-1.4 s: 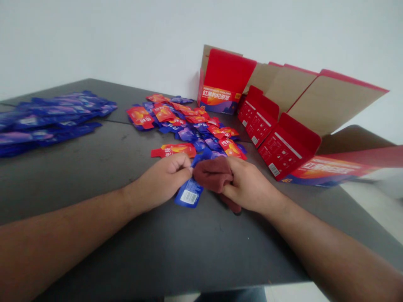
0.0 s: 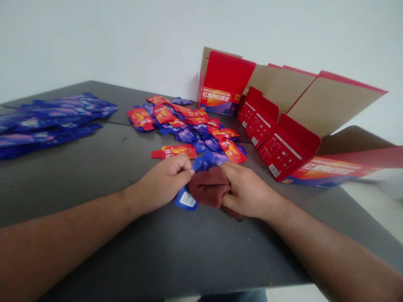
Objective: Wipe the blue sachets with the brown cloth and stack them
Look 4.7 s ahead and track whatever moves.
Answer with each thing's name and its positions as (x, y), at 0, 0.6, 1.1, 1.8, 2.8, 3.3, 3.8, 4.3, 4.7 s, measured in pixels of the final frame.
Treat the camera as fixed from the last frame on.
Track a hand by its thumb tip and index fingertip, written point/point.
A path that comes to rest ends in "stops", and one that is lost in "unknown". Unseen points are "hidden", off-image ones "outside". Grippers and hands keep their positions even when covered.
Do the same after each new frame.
brown cloth: (210, 187) (211, 182) (213, 179) (210, 186) (212, 183) (208, 195) (208, 195) (225, 163) (223, 167)
blue sachet: (188, 192) (189, 191) (191, 190) (188, 193) (189, 192) (186, 190) (185, 191) (180, 177) (141, 155)
left hand: (192, 170)/(187, 178) (192, 171)/(186, 177) (192, 171)/(187, 177) (192, 171)/(187, 178) (192, 172)/(186, 178) (193, 172)/(186, 178) (193, 172)/(187, 179) (187, 164)/(180, 170) (153, 147)/(146, 154)
right hand: (220, 191)/(218, 185) (220, 189)/(217, 183) (220, 188)/(218, 181) (220, 191)/(218, 185) (220, 190)/(217, 183) (220, 194)/(218, 189) (220, 194)/(216, 188) (220, 168)/(219, 156) (220, 171)/(216, 159)

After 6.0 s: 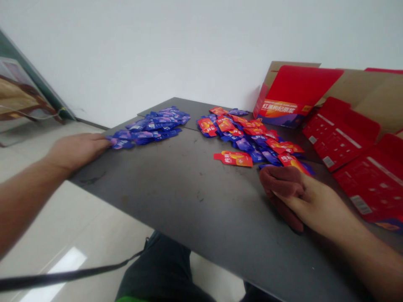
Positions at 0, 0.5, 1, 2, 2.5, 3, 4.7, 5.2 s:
blue sachet: (118, 143) (122, 136) stops
red and orange sachet: (207, 127) (207, 127) (207, 127) (210, 127) (209, 132) (218, 146) (224, 157) (224, 157)
blue sachet: hidden hidden hidden hidden hidden (211, 126) (210, 134) (196, 120)
left hand: (111, 149)/(114, 149) (119, 141)/(120, 142) (142, 143)/(145, 138) (212, 122)/(203, 112) (215, 128)/(211, 123) (222, 143)/(220, 132) (204, 137)/(207, 132) (197, 104)/(191, 108)

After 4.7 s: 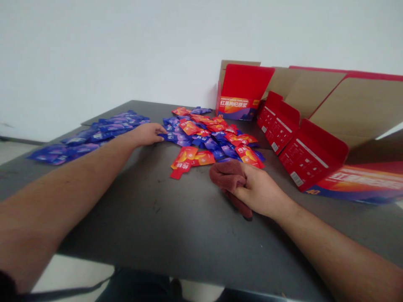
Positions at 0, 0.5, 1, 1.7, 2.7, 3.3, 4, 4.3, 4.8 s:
brown cloth: (229, 179) (229, 180) (236, 205) (230, 189) (242, 168) (221, 193) (219, 195) (213, 211) (215, 203)
blue sachet: (168, 136) (140, 124) (198, 199) (203, 189) (209, 187) (207, 184) (207, 180) (205, 185) (205, 182)
left hand: (163, 141)/(166, 135) (138, 106)/(130, 111) (211, 166)/(195, 162) (209, 160)/(205, 167) (209, 170)/(203, 174) stops
right hand: (232, 185)/(223, 172) (232, 186)/(222, 175) (222, 208)/(220, 203) (221, 189)/(219, 186) (238, 172)/(238, 158) (231, 196)/(227, 193) (232, 195)/(225, 191) (227, 203)/(213, 198) (228, 200)/(217, 194)

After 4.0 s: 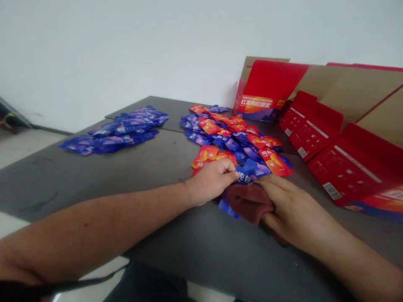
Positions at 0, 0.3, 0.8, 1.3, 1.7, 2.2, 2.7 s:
brown cloth: (249, 202) (243, 219) (246, 210) (254, 194) (253, 194) (246, 207) (243, 215)
blue sachet: (239, 185) (236, 190) (237, 186) (233, 194) (233, 195) (236, 187) (236, 189)
right hand: (265, 203)/(258, 199) (259, 212)/(244, 204) (261, 209)/(249, 200) (263, 201)/(257, 192) (263, 201)/(257, 195) (259, 209)/(251, 202) (257, 211)/(248, 202)

